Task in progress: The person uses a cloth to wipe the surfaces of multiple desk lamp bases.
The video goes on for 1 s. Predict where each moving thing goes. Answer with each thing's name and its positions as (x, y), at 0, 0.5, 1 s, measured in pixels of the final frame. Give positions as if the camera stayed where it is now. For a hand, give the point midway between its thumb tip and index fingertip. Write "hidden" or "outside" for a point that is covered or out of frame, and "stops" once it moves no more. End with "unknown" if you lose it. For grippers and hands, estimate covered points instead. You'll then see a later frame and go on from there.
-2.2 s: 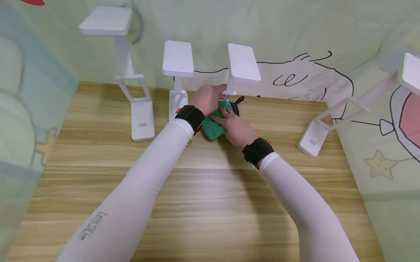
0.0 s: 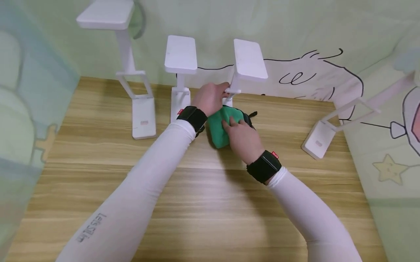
right hand: (230, 127) (222, 128) (228, 118)

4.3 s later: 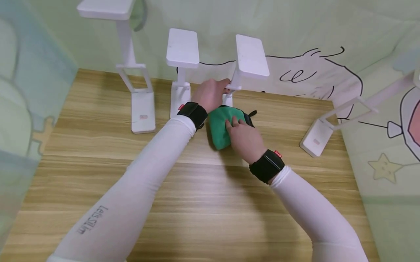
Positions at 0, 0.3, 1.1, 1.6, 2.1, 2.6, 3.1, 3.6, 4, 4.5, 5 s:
green cloth with black trim: (225, 124) (218, 125) (226, 117) (216, 128) (217, 119) (219, 128) (218, 118) (219, 126) (215, 120) (224, 122) (213, 127)
right hand: (233, 127) (225, 125) (235, 119) (222, 129) (226, 115) (229, 131) (227, 115) (229, 127) (223, 114) (234, 123) (222, 121)

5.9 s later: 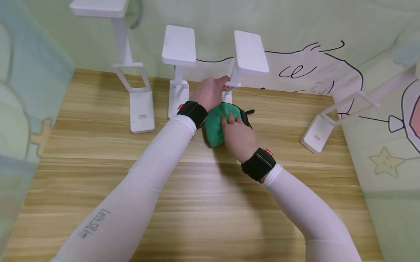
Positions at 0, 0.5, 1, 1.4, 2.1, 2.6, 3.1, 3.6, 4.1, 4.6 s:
green cloth with black trim: (220, 122) (215, 118) (221, 114) (218, 123) (220, 116) (219, 124) (217, 116) (221, 122) (220, 125) (233, 125)
left hand: (230, 87) (232, 87) (231, 87) (231, 87) (230, 87) (231, 87) (230, 88) (231, 88) (232, 85) (231, 100)
right hand: (229, 123) (223, 111) (230, 115) (225, 123) (229, 113) (227, 124) (226, 111) (230, 122) (229, 125) (248, 124)

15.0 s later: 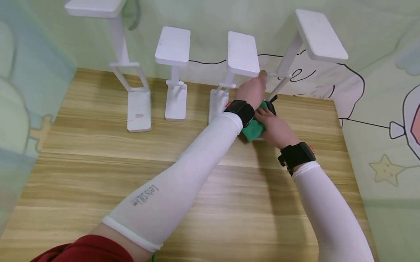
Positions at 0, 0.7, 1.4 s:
green cloth with black trim: (256, 123) (252, 133) (259, 140)
right hand: (265, 121) (262, 131) (271, 140)

